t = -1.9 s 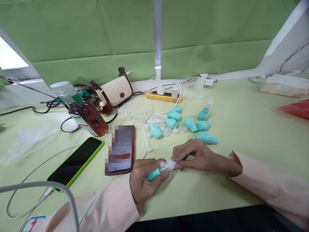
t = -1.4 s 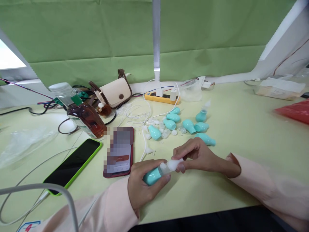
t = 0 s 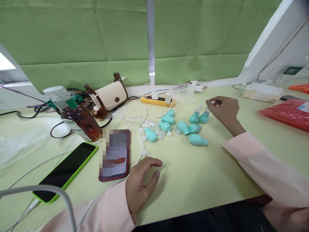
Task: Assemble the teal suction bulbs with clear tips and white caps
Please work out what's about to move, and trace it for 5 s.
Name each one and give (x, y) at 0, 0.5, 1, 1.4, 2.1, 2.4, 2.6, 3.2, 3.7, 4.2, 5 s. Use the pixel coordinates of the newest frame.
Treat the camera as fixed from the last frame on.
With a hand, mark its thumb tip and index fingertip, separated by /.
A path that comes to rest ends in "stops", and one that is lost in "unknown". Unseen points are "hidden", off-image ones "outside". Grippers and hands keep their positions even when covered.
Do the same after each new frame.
clear plastic collar: (162, 135) (162, 135) (162, 135) (162, 135) (162, 135) (162, 135) (162, 135) (162, 135) (162, 138) (162, 155) (160, 158)
small white cap: (169, 134) (169, 134) (169, 134) (169, 134) hidden hidden hidden (159, 162) (157, 165) (156, 153) (160, 152)
left hand: (157, 171)/(163, 167) (158, 173)/(163, 175) (158, 174)/(164, 175) (149, 160)/(156, 150) (150, 163)/(151, 162) (154, 165)/(155, 162) (157, 164)/(158, 161) (160, 165)/(162, 163) (158, 165)/(162, 164) (155, 158)/(157, 152) (154, 162)/(160, 159)
right hand: (209, 102)/(210, 102) (192, 127)/(189, 125) (200, 130)/(193, 130) (193, 122)/(189, 120) (164, 146)/(162, 147) (164, 148)/(163, 150) (165, 154)/(163, 156) (168, 165)/(162, 165) (164, 140)/(163, 136) (163, 151)/(158, 147) (162, 159)/(158, 155)

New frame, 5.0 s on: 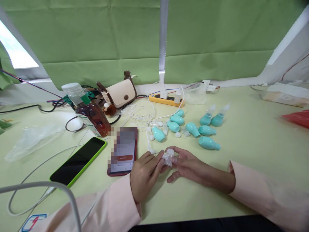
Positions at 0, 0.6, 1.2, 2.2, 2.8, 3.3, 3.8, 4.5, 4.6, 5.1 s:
teal suction bulb: (158, 134) (158, 134) (158, 134) (158, 134) (158, 134) (158, 134) (158, 134) (158, 134) (158, 131) (179, 153)
clear plastic collar: (169, 159) (169, 161) (170, 164) (171, 169) (171, 171) (170, 176) (168, 171) (160, 157) (157, 154) (162, 157)
small white cap: (169, 152) (170, 155) (173, 159) (171, 174) (171, 176) (172, 181) hidden hidden hidden hidden
left hand: (163, 161)/(168, 159) (165, 170)/(167, 157) (167, 168)/(170, 159) (175, 181)/(174, 167) (177, 184)/(174, 173) (175, 185)/(176, 181) (174, 179)/(172, 173) (166, 162)/(163, 153) (163, 157)/(161, 151) (169, 165)/(165, 155)
right hand: (172, 160)/(166, 154) (172, 163)/(168, 157) (171, 168)/(170, 158) (176, 170)/(175, 172) (175, 172)/(173, 171) (177, 176)/(174, 182) (175, 171)/(168, 169) (160, 141)/(156, 137) (163, 140)/(158, 137) (185, 152)/(180, 150)

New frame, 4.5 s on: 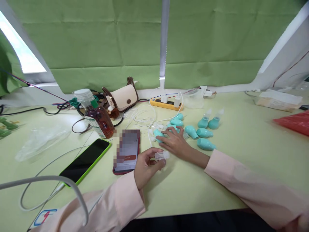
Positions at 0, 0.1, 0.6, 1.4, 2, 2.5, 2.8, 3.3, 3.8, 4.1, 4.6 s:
teal suction bulb: (158, 135) (159, 133) (179, 152) (181, 162) (183, 166) (184, 170) (184, 170) (181, 167) (183, 173) (183, 171) (183, 174)
clear plastic collar: (162, 155) (160, 153) (164, 156) (168, 169) (166, 171) (167, 170) (167, 170) (166, 173) (169, 176) (167, 172) (169, 172)
small white cap: hidden hidden hidden (165, 171) (164, 168) (164, 169) (165, 169) (165, 170) (168, 178) (165, 168) hidden
left hand: (167, 160)/(165, 153) (165, 156)/(163, 151) (170, 163)/(166, 154) (172, 171)/(162, 175) (171, 168)/(161, 181) (169, 160)/(161, 179) (169, 165)/(161, 180) (170, 171)/(162, 179) (170, 176)/(162, 183) (172, 168)/(159, 180) (169, 163)/(163, 184)
right hand: (162, 143)/(157, 139) (164, 141)/(159, 138) (184, 152)/(180, 149) (177, 156)/(176, 161) (181, 175)/(177, 167) (180, 179)/(174, 167) (175, 179)/(175, 169) (171, 165)/(175, 170) (174, 162)/(182, 177) (177, 163)/(177, 174) (182, 182)/(174, 170)

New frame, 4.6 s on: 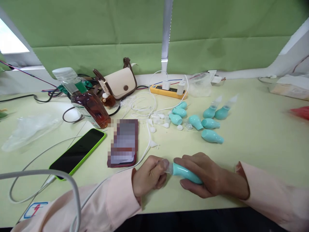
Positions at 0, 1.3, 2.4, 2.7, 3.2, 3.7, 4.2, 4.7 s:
teal suction bulb: (187, 174) (181, 166) (176, 164) (153, 158) (148, 160) (150, 155) (156, 164) (158, 169)
clear plastic collar: (168, 168) (162, 163) (161, 150) (150, 142) (152, 145) (160, 146) (167, 159) (168, 163)
small white cap: hidden hidden (165, 147) (155, 145) (154, 150) (162, 157) (168, 163) (170, 166)
white pointed nozzle tip: (153, 144) (153, 144) hidden hidden hidden (168, 138) (176, 154) (177, 158)
left hand: (170, 158)/(162, 180) (165, 156)/(158, 173) (167, 153)/(168, 155) (153, 145)/(158, 144) (157, 151)/(151, 142) (164, 151)/(163, 144) (172, 164)/(172, 158) (172, 167)/(174, 164)
right hand: (183, 181)/(175, 165) (171, 174)/(175, 166) (178, 157)/(170, 167) (180, 146)/(175, 134) (162, 159)/(152, 150) (169, 142)/(164, 135) (178, 154)/(171, 153) (179, 162)/(172, 161)

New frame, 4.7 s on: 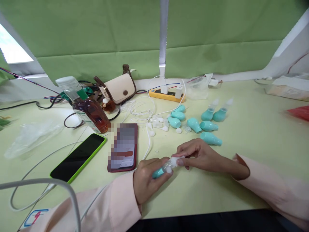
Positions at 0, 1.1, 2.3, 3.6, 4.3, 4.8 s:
teal suction bulb: (158, 173) (158, 175) (250, 128) (233, 114) stops
clear plastic collar: (168, 166) (167, 168) (255, 117) (240, 106) stops
white pointed nozzle tip: (175, 161) (174, 162) (258, 109) (245, 101) stops
left hand: (171, 170)/(174, 168) (170, 172)/(174, 164) (168, 170)/(175, 164) (165, 168)/(173, 168) (176, 149)/(179, 141) (182, 149)/(181, 147)
right hand: (178, 165)/(171, 164) (175, 168)/(173, 172) (255, 93)/(250, 107) (182, 135)/(179, 127) (179, 143)/(176, 140) (187, 132)/(185, 133)

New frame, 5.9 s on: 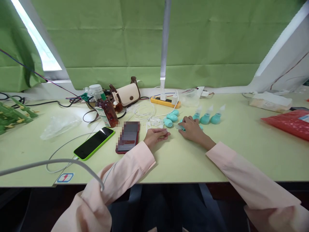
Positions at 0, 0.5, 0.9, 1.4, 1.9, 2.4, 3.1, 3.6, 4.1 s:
clear plastic collar: (179, 128) (177, 129) (171, 131) stops
left hand: (168, 132)/(169, 131) (168, 132)/(168, 132) (170, 132)/(168, 132) (169, 132)/(167, 130) (169, 132)/(167, 129) (169, 132)/(168, 130) (170, 132)/(167, 127) (168, 129)/(167, 123) (170, 132)/(169, 126)
right hand: (180, 129)/(179, 126) (179, 130)/(176, 128) (170, 133)/(170, 129) (170, 133)/(170, 129) (169, 134)/(169, 130) (169, 135)/(169, 130) (171, 134)/(171, 132) stops

